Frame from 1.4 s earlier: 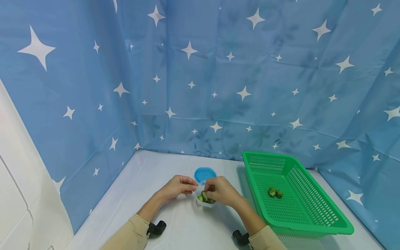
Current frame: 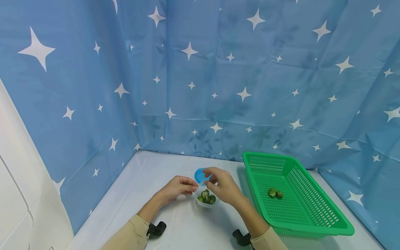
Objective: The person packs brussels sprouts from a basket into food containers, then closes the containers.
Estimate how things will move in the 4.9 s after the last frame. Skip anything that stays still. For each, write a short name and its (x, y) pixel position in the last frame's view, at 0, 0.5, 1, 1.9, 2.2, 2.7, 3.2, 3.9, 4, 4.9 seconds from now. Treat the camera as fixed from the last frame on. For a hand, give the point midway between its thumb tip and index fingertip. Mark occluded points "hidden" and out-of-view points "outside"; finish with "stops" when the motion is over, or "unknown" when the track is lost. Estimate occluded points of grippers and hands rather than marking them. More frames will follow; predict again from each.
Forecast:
right hand: (205, 178) (205, 174) (209, 168) (224, 155) (229, 154) (247, 146) (256, 147) (264, 151) (265, 152) (265, 165)

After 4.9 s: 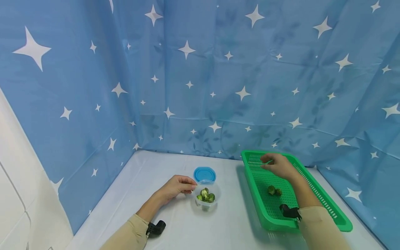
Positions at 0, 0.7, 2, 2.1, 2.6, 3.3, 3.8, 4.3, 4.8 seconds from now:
light green brussels sprout: (271, 190) (271, 190) (271, 190) (271, 190) (271, 191) (271, 190) (266, 185) (260, 169) (251, 149)
right hand: (264, 163) (267, 174) (271, 185) (271, 185) (273, 188) (273, 190) (269, 183) (263, 167) (257, 148)

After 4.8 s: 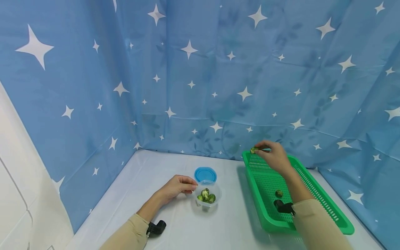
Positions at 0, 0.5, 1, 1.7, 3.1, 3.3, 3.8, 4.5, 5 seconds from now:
light green brussels sprout: (253, 150) (239, 142) (223, 147) (214, 156) (209, 169) (208, 171) (206, 178) (203, 187) (201, 192)
right hand: (258, 149) (245, 141) (230, 146) (220, 156) (214, 168) (213, 171) (210, 177) (206, 187) (203, 192)

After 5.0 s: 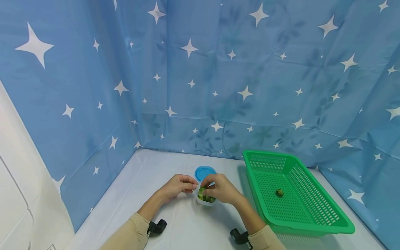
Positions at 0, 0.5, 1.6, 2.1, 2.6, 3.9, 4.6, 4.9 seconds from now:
right hand: (204, 191) (204, 192) (204, 186) (204, 178) (210, 168) (244, 152) (261, 152) (266, 154)

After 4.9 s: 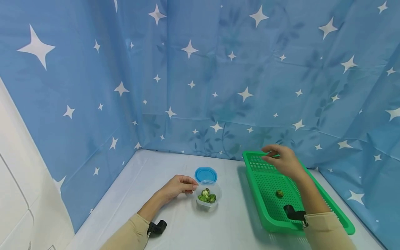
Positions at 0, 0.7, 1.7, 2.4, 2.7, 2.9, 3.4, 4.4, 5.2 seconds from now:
dark green brussels sprout: (279, 194) (279, 194) (279, 194) (279, 193) (279, 193) (278, 193) (278, 193) (270, 169) (248, 145)
right hand: (266, 155) (271, 162) (278, 182) (281, 190) (281, 191) (281, 192) (281, 192) (272, 168) (251, 146)

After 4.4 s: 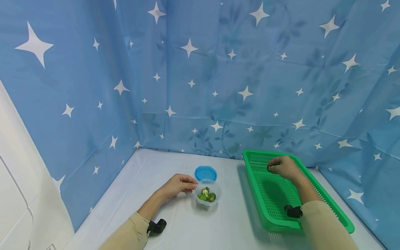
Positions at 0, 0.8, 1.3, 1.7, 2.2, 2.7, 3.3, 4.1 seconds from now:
dark green brussels sprout: (270, 168) (248, 145) (234, 143) (221, 150) (213, 164) (212, 180) (211, 194) (212, 196)
right hand: (272, 167) (251, 145) (237, 144) (224, 152) (215, 166) (213, 181) (214, 196) (217, 170)

